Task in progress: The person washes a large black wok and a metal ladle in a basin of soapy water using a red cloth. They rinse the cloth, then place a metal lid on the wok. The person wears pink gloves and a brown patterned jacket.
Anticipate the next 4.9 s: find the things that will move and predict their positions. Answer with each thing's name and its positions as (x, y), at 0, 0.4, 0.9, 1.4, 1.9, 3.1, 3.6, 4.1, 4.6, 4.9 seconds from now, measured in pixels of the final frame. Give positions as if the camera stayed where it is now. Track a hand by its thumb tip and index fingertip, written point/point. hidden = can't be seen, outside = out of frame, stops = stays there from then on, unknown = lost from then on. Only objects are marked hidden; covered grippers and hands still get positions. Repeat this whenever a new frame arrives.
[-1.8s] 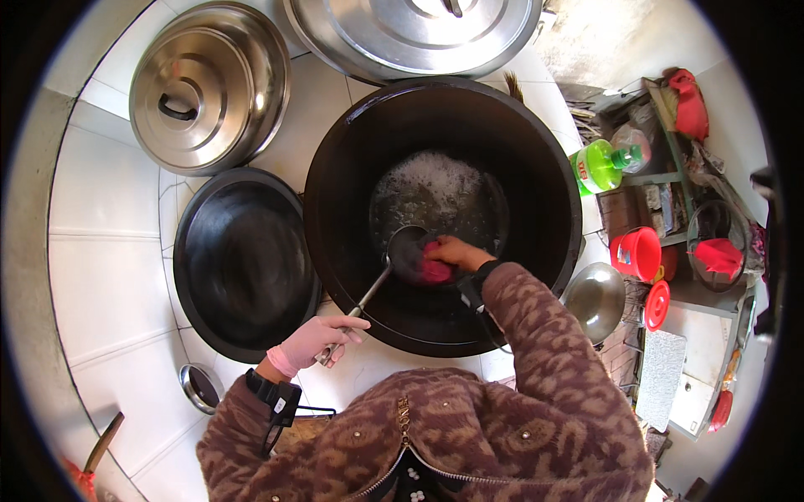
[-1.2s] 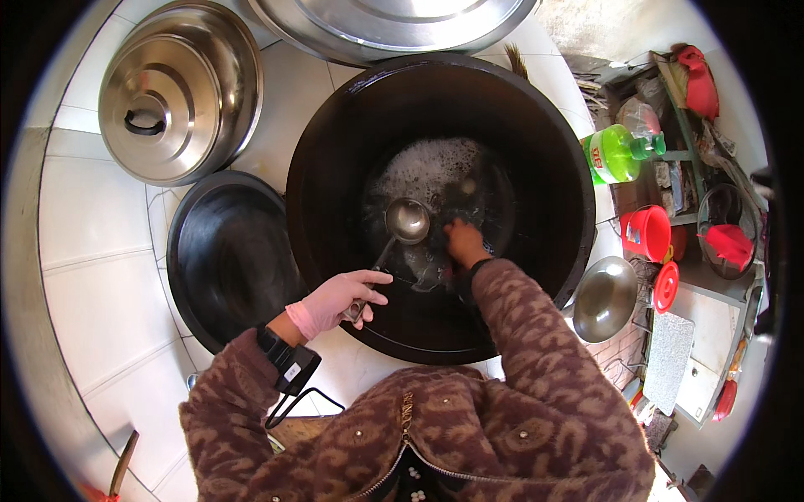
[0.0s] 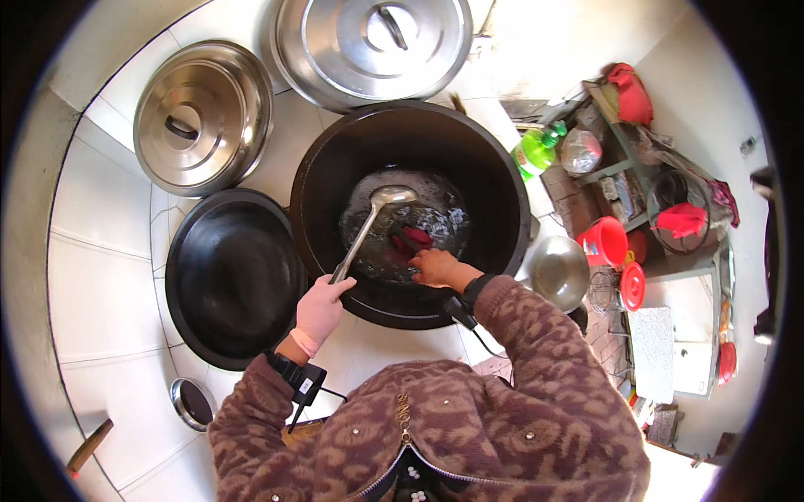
metal ladle: (373, 213) (406, 246) (415, 288) (358, 359) (326, 333) hidden hidden hidden hidden hidden
green dish soap bottle: (536, 152) (536, 152) (536, 152) (536, 152) (536, 152) (540, 161) (649, 211) (638, 382) (614, 459) (607, 476)
left hand: (337, 295)/(350, 282) (357, 314)/(373, 303) (358, 386)/(375, 374) (330, 437)/(339, 427) (300, 393)/(308, 385) (533, 117)/(530, 118) (664, 181)/(661, 171) (666, 368)/(663, 370) (632, 458)/(625, 459) (621, 476)/(613, 476)
right hand: (414, 279)/(412, 264) (420, 301)/(425, 299) (410, 293)/(417, 290) (412, 292)/(419, 292) (419, 295)/(425, 295) (531, 139)/(522, 134) (655, 188)/(643, 182) (649, 365)/(643, 365) (621, 455)/(617, 452) (614, 475)/(610, 473)

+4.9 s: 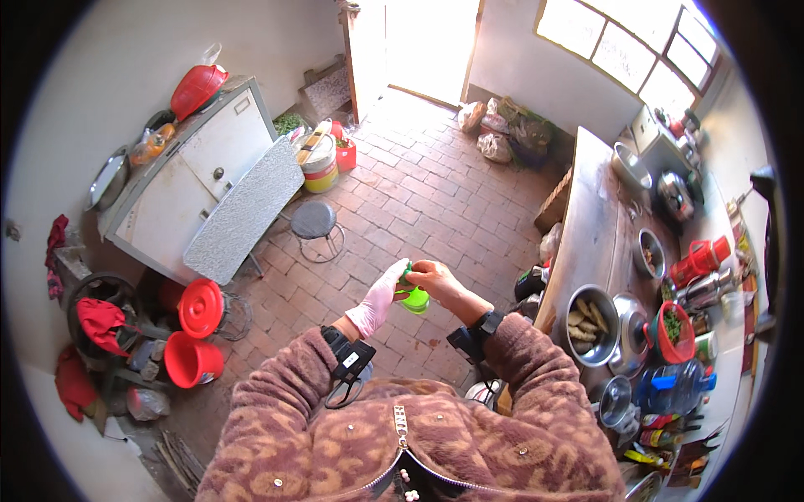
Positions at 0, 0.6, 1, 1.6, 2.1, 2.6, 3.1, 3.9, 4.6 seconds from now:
green dish soap bottle: (413, 292) (372, 198) (363, 171) (343, 159) (340, 162) (339, 163) (339, 163) hidden hidden
left hand: (401, 265)/(410, 263) (383, 181)/(390, 189) (354, 161)/(363, 167) (348, 164)/(352, 166) (345, 161)/(344, 165) (342, 166)/(343, 168) (329, 135)/(334, 138) (264, 236)/(271, 229) (363, 464)/(353, 464)
right hand: (407, 277)/(406, 274) (391, 195)/(393, 200) (362, 171)/(362, 177) (350, 158)/(349, 162) (346, 165)/(345, 171) (349, 170)/(350, 175) (335, 153)/(333, 157) (283, 249)/(286, 255) (371, 454)/(379, 451)

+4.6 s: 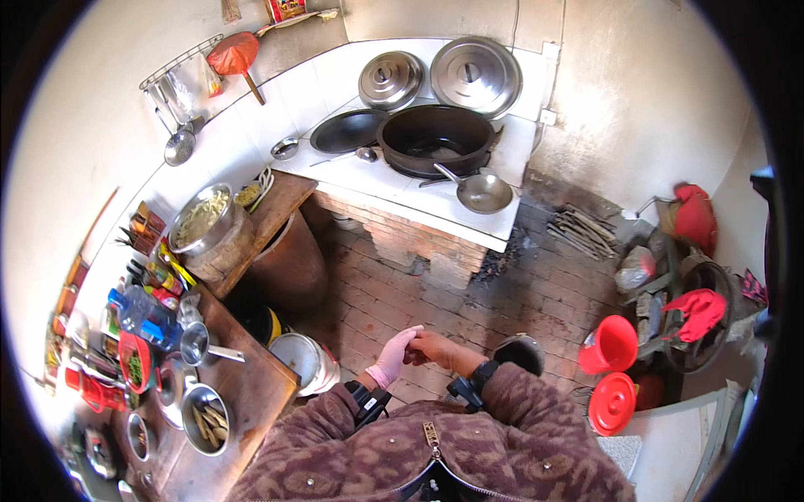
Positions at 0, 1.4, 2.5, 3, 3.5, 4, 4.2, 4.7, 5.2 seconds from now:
red dishcloth: hidden (431, 170) (431, 170) (431, 170) (431, 170) (431, 170) (431, 170) (433, 176) (443, 191)
metal spatula: hidden (489, 184) (489, 184) (497, 196) (492, 183) (456, 134) (422, 120) (416, 129) (419, 134)
left hand: (412, 332)/(422, 328) (401, 159)/(410, 166) (435, 191)/(447, 192) (416, 186)/(423, 192) (404, 174)/(410, 181) (397, 140)/(407, 150) (389, 139)/(397, 145) (400, 146)/(406, 152) (402, 148)/(406, 153)
right hand: (406, 343)/(400, 346) (511, 188)/(514, 191) (491, 192)/(495, 194) (494, 198)/(490, 201) (498, 187)/(494, 190) (461, 136)/(462, 137) (437, 134)/(437, 136) (430, 178)/(438, 180) (428, 198)/(433, 189)

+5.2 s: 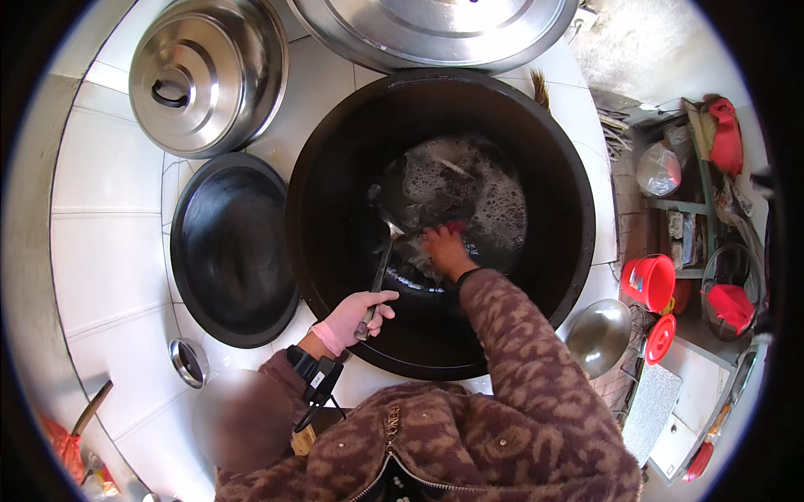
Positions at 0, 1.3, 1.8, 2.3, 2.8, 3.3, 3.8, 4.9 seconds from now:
red dishcloth: (450, 230) (413, 271) (448, 273) (416, 274) (493, 257) (440, 241) (396, 232) (372, 267)
metal spatula: (393, 231) (395, 312) (412, 299) (392, 306) (362, 247) (401, 204) (396, 208) (413, 202)
left hand: (385, 297)/(399, 297) (365, 369)/(376, 368) (368, 366)/(381, 364) (366, 361)/(379, 365) (333, 334)/(358, 337) (379, 261)/(394, 269) (357, 250)/(374, 259) (355, 237)/(380, 243)
right hand: (435, 258)/(429, 232) (408, 266)/(408, 247) (446, 269)/(451, 254) (419, 262)/(419, 241) (457, 257)/(463, 254) (441, 232)/(440, 222) (401, 254)/(392, 234) (382, 291)/(363, 275)

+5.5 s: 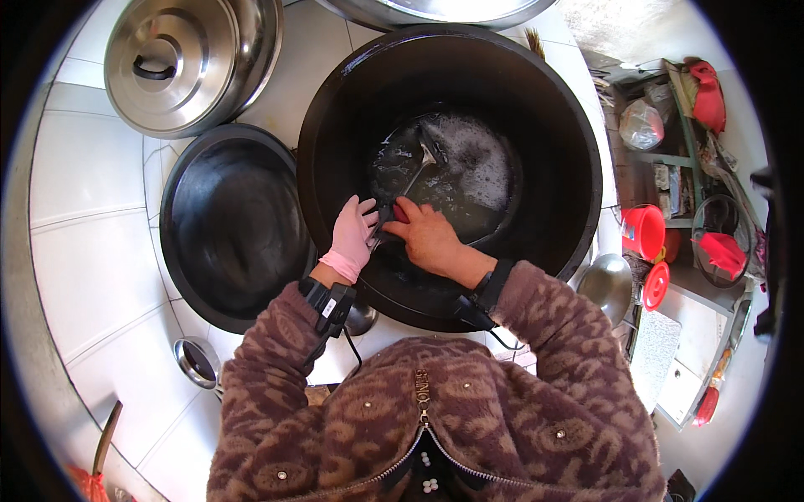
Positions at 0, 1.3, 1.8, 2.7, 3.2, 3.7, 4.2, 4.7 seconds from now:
red dishcloth: (394, 215) (424, 184) (409, 195) (457, 200) (454, 193) (424, 160) (436, 207) (443, 202)
metal spatula: (428, 156) (439, 137) (443, 139) (451, 133) (411, 150) (419, 183) (394, 219) (387, 221)
left hand: (356, 196)/(376, 200) (355, 193)/(376, 195) (359, 198)/(376, 198) (385, 193)/(389, 166) (369, 246)/(387, 235) (385, 265)/(396, 247) (336, 333)/(355, 314) (340, 333)/(361, 320)
right hand: (411, 240)/(388, 225) (420, 210)/(398, 197) (419, 221)/(398, 206) (451, 226)/(444, 213) (445, 201)/(441, 192) (428, 182)/(420, 158) (442, 224)/(431, 205) (442, 195)/(438, 182)

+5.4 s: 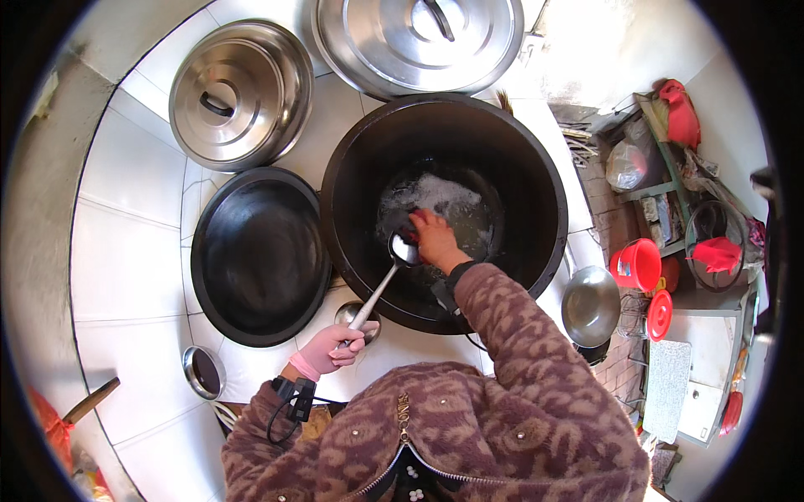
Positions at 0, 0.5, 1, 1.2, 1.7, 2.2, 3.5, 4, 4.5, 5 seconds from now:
red dishcloth: (411, 226) (456, 252) (456, 252) (456, 252) (456, 252) (456, 252) (475, 234) (435, 245) stops
metal spatula: (401, 255) (418, 245) (419, 335) (397, 338) (387, 350) stops
small white scrap: (469, 171) (469, 171) (469, 171) (469, 171) (469, 171) (469, 171) (469, 171) (469, 171) (415, 234) hidden
left hand: (356, 334)/(375, 328) (355, 341)/(353, 315) (321, 381)/(331, 358) (311, 390)/(316, 369) (313, 387)/(316, 366) (302, 331)/(300, 313) (384, 249)/(388, 237) (381, 244)/(386, 232) (381, 234)/(380, 214) (405, 242)/(396, 220)
right hand: (420, 241)/(412, 216) (478, 276)/(479, 263) (491, 271)/(497, 270) (494, 269)/(500, 271) (493, 272)/(499, 272) (478, 280)/(476, 275) (473, 266)/(466, 255) (421, 244)/(417, 235) (416, 245)/(416, 239) (407, 249)/(400, 234)

